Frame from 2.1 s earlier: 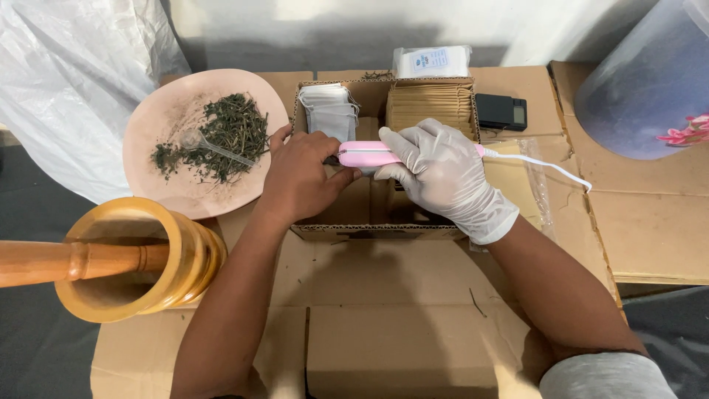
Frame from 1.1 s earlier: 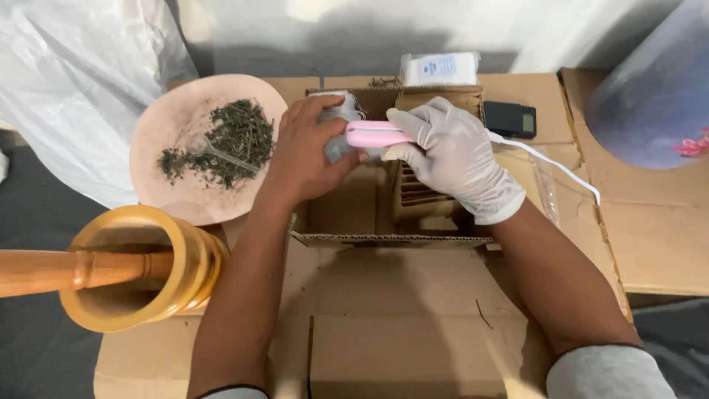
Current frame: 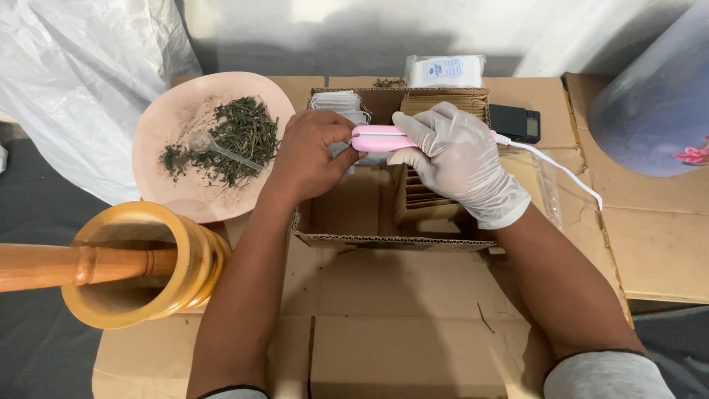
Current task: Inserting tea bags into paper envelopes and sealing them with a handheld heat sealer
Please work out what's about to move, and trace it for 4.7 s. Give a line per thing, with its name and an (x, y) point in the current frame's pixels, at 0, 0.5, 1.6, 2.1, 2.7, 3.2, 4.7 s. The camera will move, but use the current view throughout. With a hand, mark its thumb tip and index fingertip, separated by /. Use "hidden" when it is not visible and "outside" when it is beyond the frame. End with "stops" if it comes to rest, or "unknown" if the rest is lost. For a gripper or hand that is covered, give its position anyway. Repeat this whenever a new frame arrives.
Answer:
pink handheld heat sealer: (409, 139) (409, 138) (409, 137) (409, 138) (409, 138) (410, 136) (422, 285)
right hand: (392, 160)/(396, 119) (392, 160)/(396, 119) (393, 160)/(396, 119) (393, 160)/(396, 119) (392, 158)/(396, 119) (394, 159)/(397, 116) (433, 176)/(422, 151)

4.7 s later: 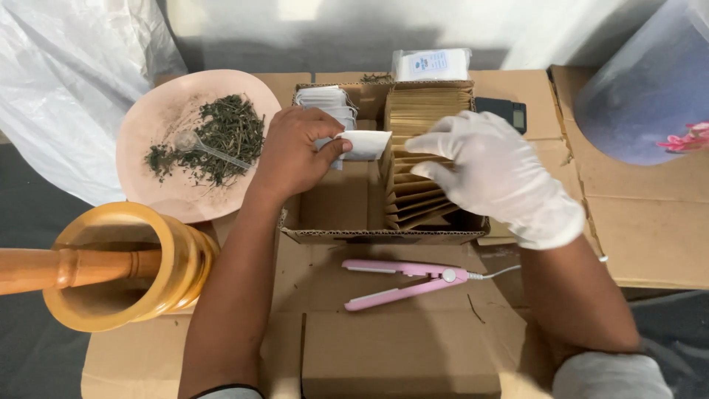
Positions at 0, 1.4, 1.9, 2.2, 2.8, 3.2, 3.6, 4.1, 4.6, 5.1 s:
white tea bag: (360, 145) (359, 144) (361, 144) (354, 153) (354, 167) (347, 164) (349, 167) (357, 149) (357, 150) (368, 145)
left hand: (350, 143)/(344, 142) (344, 140)/(346, 143) (346, 141)/(346, 144) (332, 153)/(335, 154) (343, 162)/(344, 160) (344, 156)/(344, 155) (344, 155)/(341, 154) (339, 160)/(345, 126) (345, 164)/(353, 148) (351, 177)/(356, 171)
right hand: (418, 168)/(407, 143) (416, 183)/(411, 158) (416, 176)/(413, 151) (399, 169)/(388, 157) (371, 170)/(370, 179) (362, 178)/(359, 172) (368, 175)/(362, 171) (372, 168)/(369, 176) (364, 175)/(361, 169) (373, 169)/(373, 162)

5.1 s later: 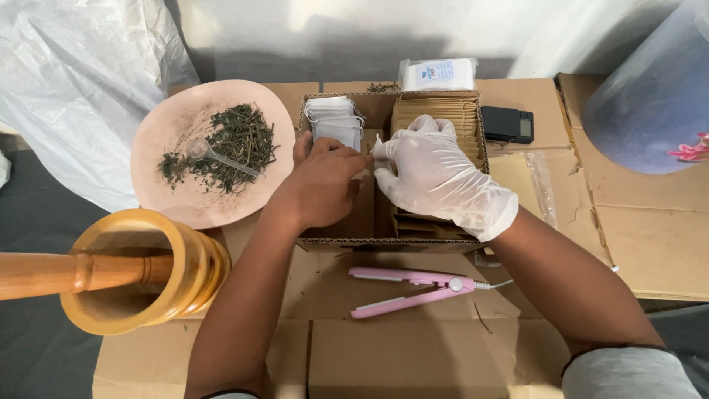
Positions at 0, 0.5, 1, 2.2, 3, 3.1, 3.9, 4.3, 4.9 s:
white tea bag: (377, 154) (374, 151) (378, 149) (385, 153) (395, 155) stops
left hand: (360, 186)/(364, 180) (357, 179)/(366, 167) (358, 177)/(366, 174) (355, 183)/(379, 164) (373, 182)/(405, 151) (403, 186)/(419, 147) (533, 225)/(523, 214) (522, 221)/(510, 218) (523, 227)/(511, 230)
right hand: (381, 179)/(381, 172) (379, 183)/(379, 175) (375, 172)/(379, 163) (383, 166)/(390, 165) (434, 168)/(422, 147) (455, 168)/(443, 146) (546, 198)/(558, 184) (541, 203)/(545, 179) (541, 185)/(545, 174)

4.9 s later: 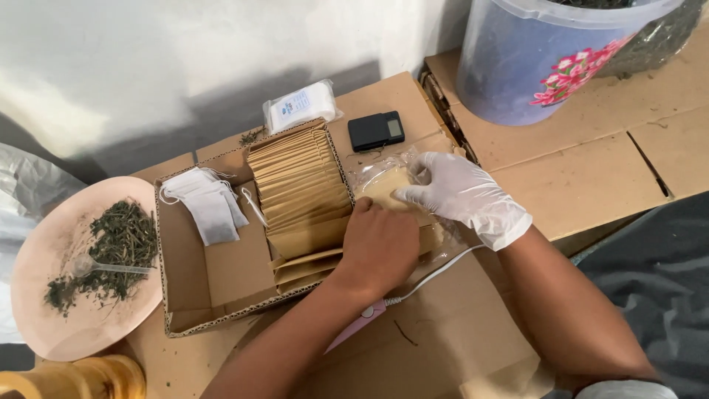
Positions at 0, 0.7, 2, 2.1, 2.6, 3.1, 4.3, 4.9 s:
brown paper envelope: (393, 194) (391, 190) (229, 235) (233, 233) (218, 231) (223, 234) (238, 227) (235, 226)
left hand: (404, 239)/(399, 243) (402, 212)/(402, 220) (260, 259)/(136, 206) (257, 255)/(152, 201) (207, 291)/(149, 194) (224, 280)/(164, 189) (256, 257)/(178, 187) (247, 252)/(201, 221)
right hand: (401, 196)/(411, 178) (395, 172)/(407, 185) (208, 240)/(226, 248) (201, 236)/(220, 256) (201, 237)/(178, 240) (212, 221)/(146, 232) (221, 237)/(207, 214) (204, 236)/(193, 199)

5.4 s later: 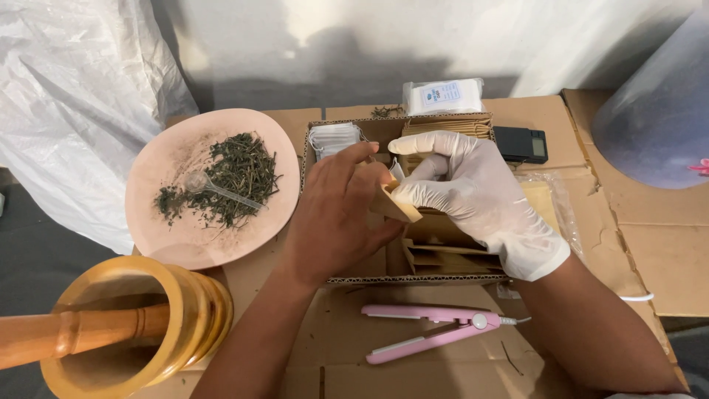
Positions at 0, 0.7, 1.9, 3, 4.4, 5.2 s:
brown paper envelope: (390, 199) (394, 206) (399, 205) (404, 205) (405, 215) (395, 210)
left hand: (407, 215)/(384, 176) (390, 226)/(390, 185) (408, 232)/(398, 153) (401, 240)/(398, 156) (398, 255)/(399, 167) (406, 263)/(397, 169)
right hand: (396, 192)/(390, 157) (404, 202)/(413, 206) (425, 201)/(385, 150) (431, 206)/(383, 160) (436, 206)/(392, 148) (436, 205)/(393, 150)

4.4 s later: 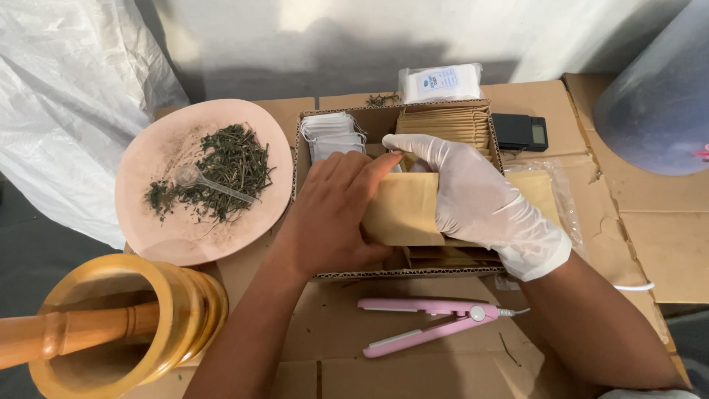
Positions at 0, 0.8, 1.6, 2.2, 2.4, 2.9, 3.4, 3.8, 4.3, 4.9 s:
brown paper envelope: (401, 208) (391, 203) (381, 195) (374, 192) (372, 198) (377, 201) (382, 211) (382, 206) (373, 192) (373, 191)
left hand: (395, 250)/(395, 158) (402, 258)/(392, 160) (389, 233)/(375, 156) (384, 232)/(371, 150) (379, 238)/(371, 158) (382, 238)/(379, 162) (393, 249)/(393, 168) (387, 240)/(387, 157) (384, 233)/(370, 159) (388, 235)/(368, 157)
right hand: (434, 198)/(387, 138) (433, 198)/(389, 140) (397, 182)/(388, 136) (398, 163)/(395, 152) (388, 190)/(382, 162) (399, 198)/(374, 161) (398, 199)/(389, 134) (409, 215)/(385, 139) (420, 158)/(401, 143) (403, 196)/(383, 178)

